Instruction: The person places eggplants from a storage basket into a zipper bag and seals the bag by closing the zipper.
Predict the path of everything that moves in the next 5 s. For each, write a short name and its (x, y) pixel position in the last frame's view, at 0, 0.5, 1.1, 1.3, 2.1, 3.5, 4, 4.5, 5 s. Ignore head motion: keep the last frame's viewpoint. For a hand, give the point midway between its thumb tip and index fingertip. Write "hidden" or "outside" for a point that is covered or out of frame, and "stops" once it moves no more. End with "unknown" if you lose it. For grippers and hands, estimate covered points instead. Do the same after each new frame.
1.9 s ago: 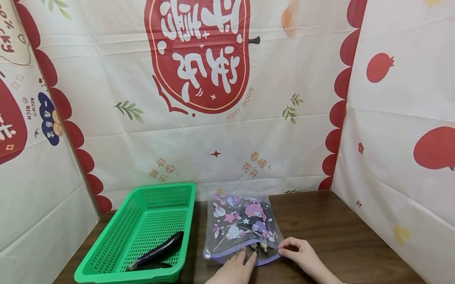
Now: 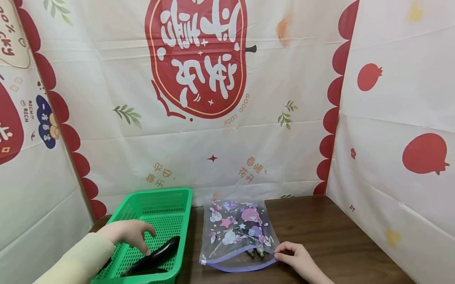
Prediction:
dark purple eggplant: (156, 256) (156, 256) (157, 256) (155, 253) (155, 244) (155, 244) (156, 245) (156, 244) (155, 240)
left hand: (159, 245) (161, 255) (158, 258) (159, 257) (161, 249) (160, 251) (161, 250) (160, 250) (156, 242)

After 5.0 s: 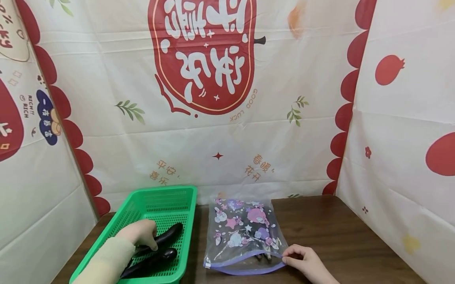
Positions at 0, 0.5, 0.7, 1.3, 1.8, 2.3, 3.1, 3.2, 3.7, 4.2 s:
dark purple eggplant: (158, 241) (157, 238) (155, 236) (152, 233) (151, 229) (150, 225) (149, 217) (148, 216) (151, 214) (154, 212)
left hand: (159, 243) (159, 239) (160, 239) (160, 235) (158, 229) unknown

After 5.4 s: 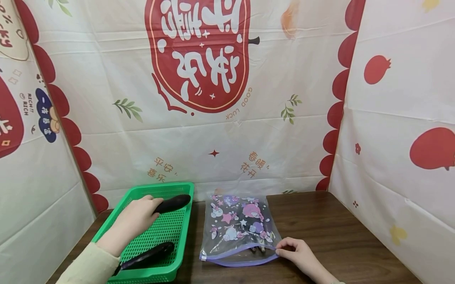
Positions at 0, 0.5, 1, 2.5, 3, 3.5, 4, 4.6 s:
dark purple eggplant: (164, 206) (178, 212) (195, 227) (226, 266) (225, 263) (227, 260) (230, 257) (232, 251)
left hand: (169, 209) (182, 215) (198, 231) (227, 270) (226, 269) (228, 266) (230, 258) (231, 257)

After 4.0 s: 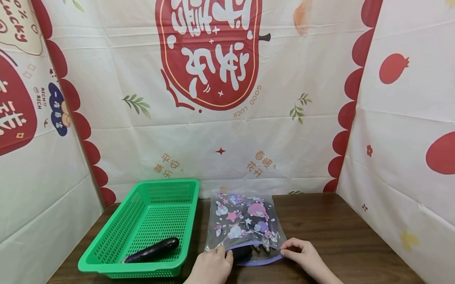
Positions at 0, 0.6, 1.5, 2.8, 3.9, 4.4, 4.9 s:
dark purple eggplant: (235, 256) (237, 250) (238, 246) (239, 238) (240, 225) (240, 222) hidden
left hand: (235, 257) (236, 256) (246, 270) (250, 266) (251, 248) stops

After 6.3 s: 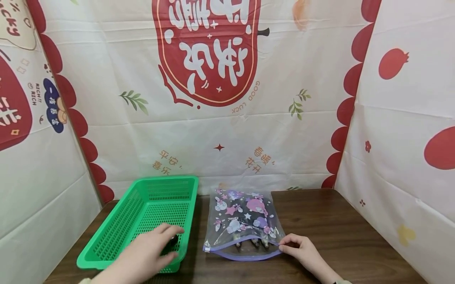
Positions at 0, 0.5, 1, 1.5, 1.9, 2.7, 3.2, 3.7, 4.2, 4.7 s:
glossy purple eggplant: (169, 241) (169, 241) (151, 248) (152, 248) (155, 241) (162, 231) (162, 228) (162, 230) (163, 228) (161, 222)
left hand: (190, 243) (176, 235) (168, 247) (165, 248) (163, 244) (172, 230) (172, 228) (169, 230) (169, 230) (167, 223)

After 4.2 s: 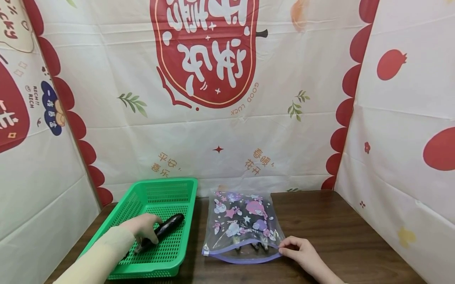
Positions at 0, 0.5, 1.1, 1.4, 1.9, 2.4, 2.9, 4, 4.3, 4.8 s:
glossy purple eggplant: (160, 233) (158, 226) (156, 217) (154, 216) (155, 214) (162, 212) (169, 212) (193, 223) (203, 230) (217, 245)
left hand: (168, 233) (166, 226) (164, 217) (163, 215) (164, 213) (170, 213) (177, 213) (200, 224) (211, 233) (225, 245)

